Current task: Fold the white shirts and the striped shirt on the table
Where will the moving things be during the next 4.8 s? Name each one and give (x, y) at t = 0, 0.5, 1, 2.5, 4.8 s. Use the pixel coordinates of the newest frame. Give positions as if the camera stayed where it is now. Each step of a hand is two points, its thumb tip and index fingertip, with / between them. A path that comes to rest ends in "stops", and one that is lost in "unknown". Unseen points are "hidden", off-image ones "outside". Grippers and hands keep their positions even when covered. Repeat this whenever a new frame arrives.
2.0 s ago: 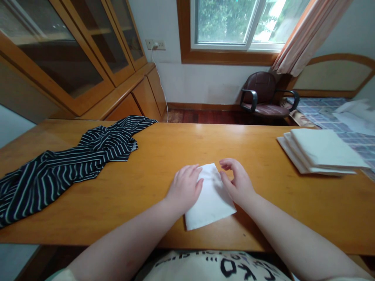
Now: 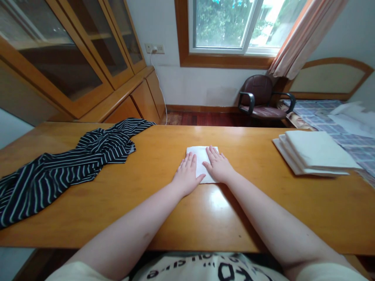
folded white shirt: (203, 165) (202, 163) (203, 164) (207, 166) (332, 141)
left hand: (203, 175)/(195, 156) (192, 148)/(190, 146) (197, 153)/(202, 152) (193, 157)/(201, 152) (191, 150)/(194, 148)
right hand: (203, 162)/(207, 149) (205, 161)/(216, 148) (206, 163)/(220, 143) (225, 145)/(211, 153) (347, 153)/(355, 143)

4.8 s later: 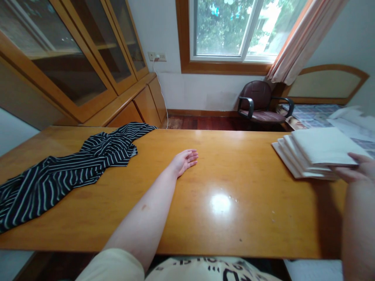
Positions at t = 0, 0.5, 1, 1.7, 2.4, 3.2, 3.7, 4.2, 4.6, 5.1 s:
black shirt with white stripes: (76, 169) (76, 169) (76, 169) (76, 169) (76, 169) (88, 170) (137, 170) (148, 172) (154, 173) (165, 176)
left hand: (192, 153)/(195, 151) (192, 153)/(195, 152) (192, 153)/(195, 152) (194, 155)/(196, 153) (189, 155)/(188, 151) (156, 158)/(153, 157) (193, 189)/(201, 176) (159, 170)/(169, 156) (164, 172)/(178, 160) (163, 168)/(179, 159)

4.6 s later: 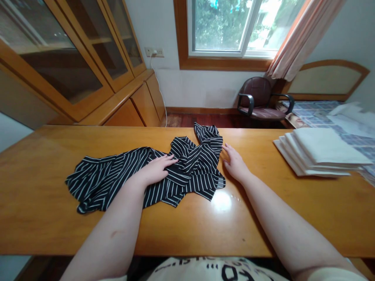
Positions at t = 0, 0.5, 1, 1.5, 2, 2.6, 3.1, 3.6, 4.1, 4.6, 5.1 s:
black shirt with white stripes: (154, 173) (166, 176) (171, 176) (173, 177) (176, 169) (179, 167) (182, 168) (189, 161) (193, 158) (194, 155) (194, 155)
left hand: (164, 172)/(178, 160) (163, 167)/(179, 158) (154, 163)/(165, 153) (161, 158)/(165, 157) (142, 145)/(146, 145) (176, 165)/(171, 154) (167, 155)/(164, 151) (177, 160)/(172, 151) (180, 159)/(178, 155) (189, 167)/(188, 169) (184, 165)/(178, 152)
right hand: (224, 160)/(221, 147) (225, 161)/(222, 161) (243, 154)/(244, 151) (220, 165)/(218, 159) (225, 160)/(227, 164) (216, 174)/(216, 176) (218, 173)/(219, 175) (217, 165)/(226, 152) (217, 166)/(218, 155) (217, 166)/(215, 164) (222, 159)/(228, 153)

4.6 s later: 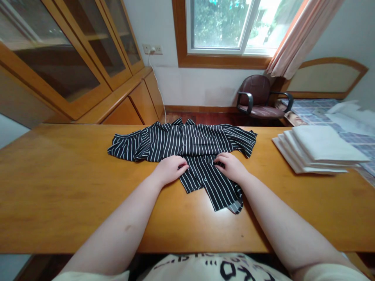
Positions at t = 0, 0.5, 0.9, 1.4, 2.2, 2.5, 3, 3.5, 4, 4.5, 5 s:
black shirt with white stripes: (192, 153) (193, 153) (194, 157) (196, 167) (199, 168) (193, 168) (195, 168) (194, 168) (195, 168) (194, 169) (191, 173)
left hand: (188, 165)/(187, 167) (183, 163)/(177, 150) (179, 181)/(180, 152) (177, 157)/(173, 147) (174, 157)/(165, 146) (163, 150)/(156, 142) (173, 156)/(170, 145) (158, 176)/(156, 154) (175, 165)/(168, 155) (175, 171)/(164, 156) (158, 190)/(156, 169)
right hand: (216, 164)/(214, 162) (221, 157)/(227, 151) (218, 162)/(218, 151) (222, 159)/(226, 159) (219, 160)/(227, 151) (214, 165)/(217, 152) (218, 161)/(225, 149) (219, 161)/(224, 149) unknown

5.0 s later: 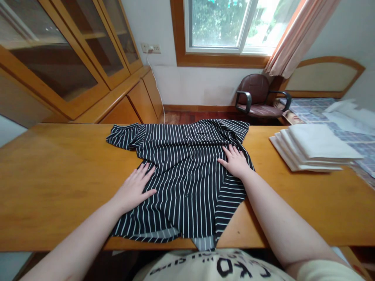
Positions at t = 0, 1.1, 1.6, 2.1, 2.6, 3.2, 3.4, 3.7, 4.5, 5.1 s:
black shirt with white stripes: (189, 172) (191, 172) (191, 173) (193, 174) (192, 175) (192, 174) (193, 174) (192, 175) (193, 178) (195, 180)
left hand: (156, 189)/(154, 168) (195, 180)/(196, 162) unknown
right hand: (218, 159)/(223, 147) (217, 157)/(219, 154) (225, 185)/(232, 187) (227, 177)/(228, 179) (213, 156)/(218, 143) (214, 156)/(221, 142) stops

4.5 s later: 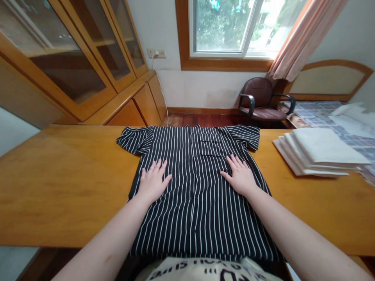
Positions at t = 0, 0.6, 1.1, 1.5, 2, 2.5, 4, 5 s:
black shirt with white stripes: (196, 180) (198, 182) (200, 181) (199, 183) (199, 185) (199, 189) stops

